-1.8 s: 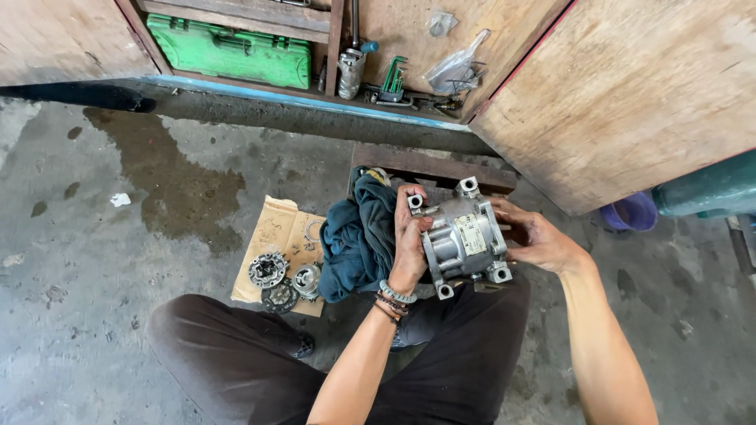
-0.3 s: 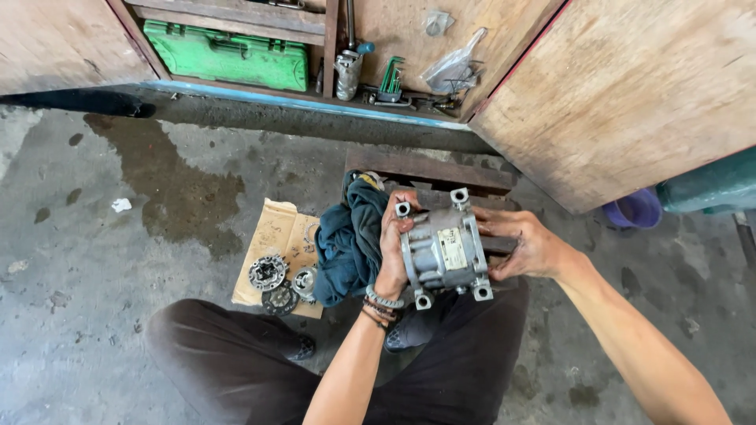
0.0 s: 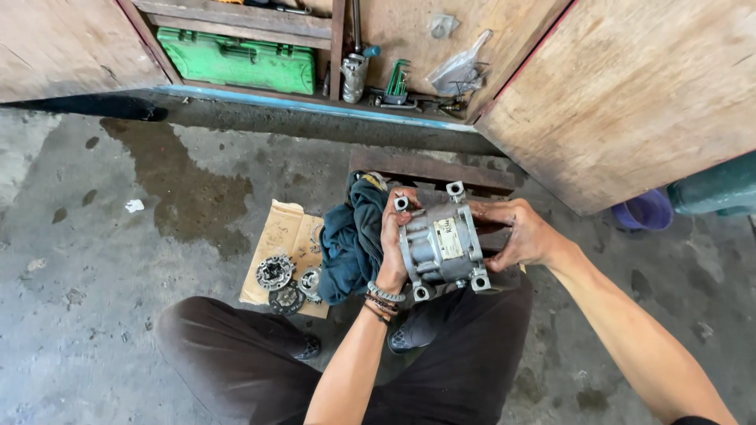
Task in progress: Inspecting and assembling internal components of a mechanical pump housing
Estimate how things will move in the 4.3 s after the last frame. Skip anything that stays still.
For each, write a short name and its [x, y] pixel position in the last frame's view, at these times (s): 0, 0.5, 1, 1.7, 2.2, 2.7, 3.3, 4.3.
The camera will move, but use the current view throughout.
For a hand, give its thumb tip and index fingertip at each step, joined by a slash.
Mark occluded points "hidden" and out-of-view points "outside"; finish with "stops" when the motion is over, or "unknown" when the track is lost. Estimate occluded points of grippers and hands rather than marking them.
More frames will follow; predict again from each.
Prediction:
silver metal pump housing: [439, 243] [436, 246] [439, 249] [436, 248] [431, 242] [433, 246] [438, 246] [426, 250]
left hand: [412, 219]/[414, 207] [411, 223]/[416, 206] [413, 222]/[416, 208] [409, 221]/[411, 206] [404, 217]/[408, 204] [407, 216]/[412, 204] [410, 219]/[414, 205] [396, 221]/[400, 214]
right hand: [478, 266]/[465, 219] [477, 269]/[465, 224] [477, 270]/[468, 224] [475, 266]/[464, 221] [474, 265]/[460, 224] [479, 248]/[470, 227] [476, 270]/[464, 213] [464, 296]/[464, 233]

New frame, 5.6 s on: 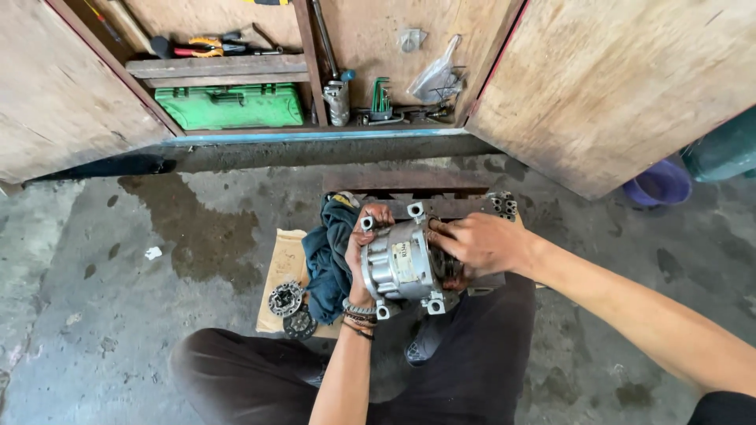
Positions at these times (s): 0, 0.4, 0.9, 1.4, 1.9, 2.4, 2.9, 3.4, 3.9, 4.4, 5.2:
silver metal pump housing: [400, 261] [404, 255] [404, 249] [403, 250] [404, 253] [410, 249] [406, 254] [434, 246] [441, 236] [455, 227] [462, 231]
left hand: [371, 227]/[377, 221] [376, 221]/[381, 214] [362, 229]/[368, 223] [368, 237]/[374, 229] [378, 230]/[381, 221] [371, 234]/[377, 229] [376, 227]/[384, 218] [398, 222]/[400, 213] [410, 203]/[413, 188] [427, 229]/[418, 158] [424, 213]/[424, 195]
right hand: [457, 285]/[434, 227] [453, 280]/[434, 225] [446, 252]/[434, 225] [450, 275]/[445, 231] [448, 255]/[436, 236] [452, 278]/[433, 221] [443, 268]/[439, 230] [468, 276]/[454, 250] [468, 213]/[465, 227] [495, 204]/[479, 208] [503, 198]/[469, 204]

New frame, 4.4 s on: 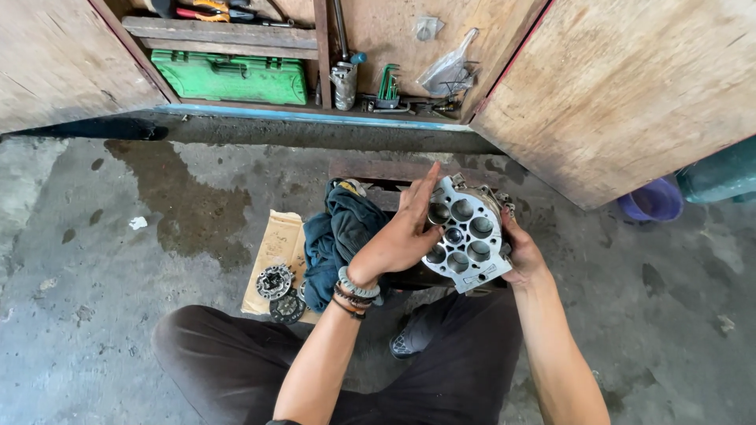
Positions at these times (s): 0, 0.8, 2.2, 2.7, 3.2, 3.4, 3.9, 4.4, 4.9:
silver metal pump housing: [465, 234] [471, 238] [465, 236] [462, 241] [473, 238] [466, 239] [455, 241] [447, 244] [450, 235]
left hand: [440, 233]/[437, 160] [438, 216]/[435, 198] [445, 239]/[443, 209] [440, 242]/[440, 209] [467, 226]/[416, 183] [454, 228]/[422, 185] [440, 228]/[439, 184] [432, 234]/[422, 213] [425, 233]/[383, 189]
right hand: [505, 213]/[488, 215] [513, 208]/[478, 211] [553, 229]/[523, 230] [545, 238]/[517, 238] [516, 218]/[487, 217] [515, 217]/[486, 216] [511, 221]/[486, 220] [501, 227]/[490, 242] [482, 225]/[481, 240]

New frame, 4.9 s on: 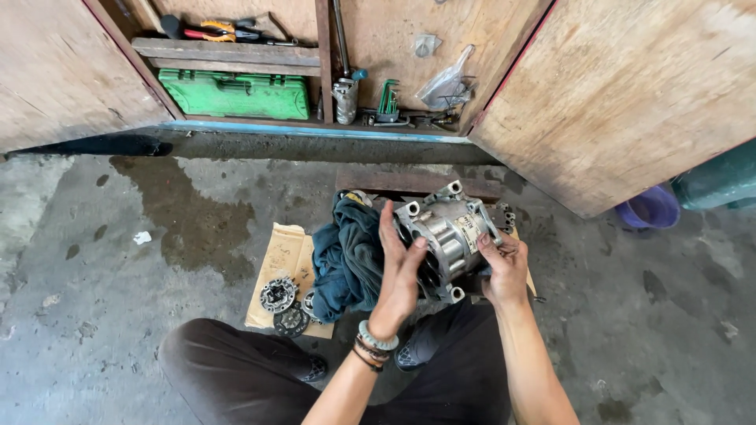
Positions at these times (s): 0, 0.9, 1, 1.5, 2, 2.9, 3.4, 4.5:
silver metal pump housing: [450, 241] [453, 235] [446, 240] [444, 248] [438, 250] stops
round notched metal rotor with shaft: hidden [464, 234] [461, 235] [455, 249] [448, 252] [452, 256] [456, 257] [450, 257]
left hand: [426, 238]/[384, 197] [411, 216]/[424, 217] [408, 219]/[426, 216] [410, 206]/[422, 212] [398, 207]/[413, 216] [395, 216]/[411, 224] [386, 223]/[402, 229] [388, 222]/[404, 228]
right hand: [482, 231]/[481, 246] [415, 271]/[436, 238] [432, 279]/[438, 244] [461, 270]/[444, 231] [469, 273]/[435, 237] [477, 272]/[447, 244] [478, 265]/[445, 246] [457, 270]/[437, 236]

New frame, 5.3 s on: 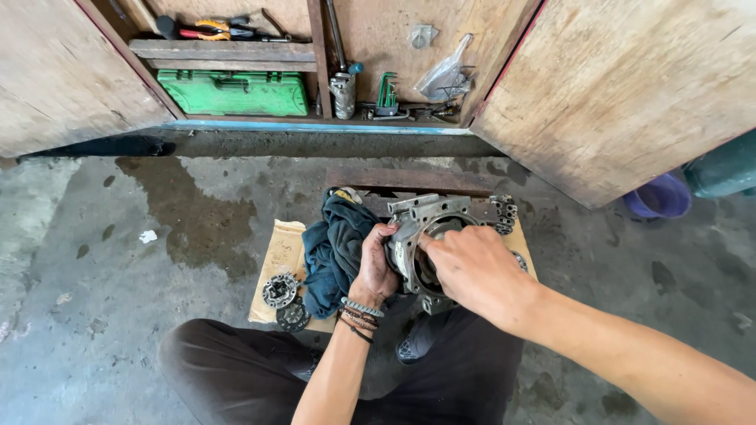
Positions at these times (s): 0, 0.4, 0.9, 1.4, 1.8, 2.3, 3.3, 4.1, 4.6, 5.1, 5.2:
round notched metal rotor with shaft: [438, 254] [439, 253] [441, 252] [440, 249] [440, 254] [443, 259] [443, 246] [453, 238] [447, 239] stops
right hand: [444, 262]/[431, 239] [440, 263]/[429, 233] [451, 265]/[430, 234] [456, 264]/[432, 240] [453, 252]/[438, 238] [456, 274]/[445, 245] [459, 305]/[452, 280] [461, 267]/[454, 244] [448, 263]/[434, 230] [442, 264]/[428, 222] [443, 264]/[429, 218]

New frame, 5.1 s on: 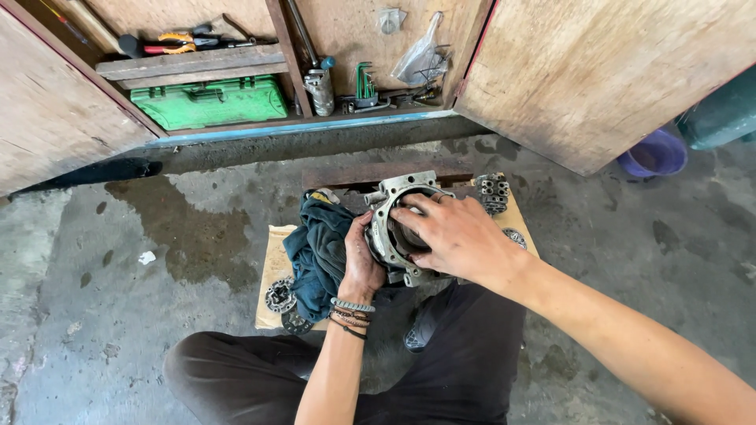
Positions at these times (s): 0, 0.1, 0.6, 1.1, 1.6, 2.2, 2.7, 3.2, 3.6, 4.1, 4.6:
silver metal pump housing: [411, 229] [412, 230] [410, 230] [413, 232] [413, 238] [413, 233] [415, 233] [419, 234] [427, 242] [420, 234] [425, 239]
round notched metal rotor with shaft: [417, 228] [418, 229] [417, 227] [419, 229] [418, 237] [421, 231] [421, 232] [426, 233] [433, 239] [426, 232] [430, 238]
left hand: [367, 210]/[384, 211] [366, 210]/[382, 212] [368, 209]/[385, 211] [367, 207]/[387, 212] [367, 212]/[387, 214] [369, 203]/[390, 211] [370, 204]/[392, 212] [374, 204]/[392, 212] [376, 205]/[393, 215] [374, 203]/[391, 214] [384, 205]/[395, 209]
right hand: [418, 255]/[399, 214] [420, 255]/[400, 210] [426, 256]/[401, 215] [449, 249]/[403, 214] [441, 257]/[403, 220] [446, 262]/[409, 211] [443, 259]/[405, 215] [441, 267]/[407, 210] [427, 223]/[418, 183] [464, 239]/[461, 225] [411, 289]/[461, 213]

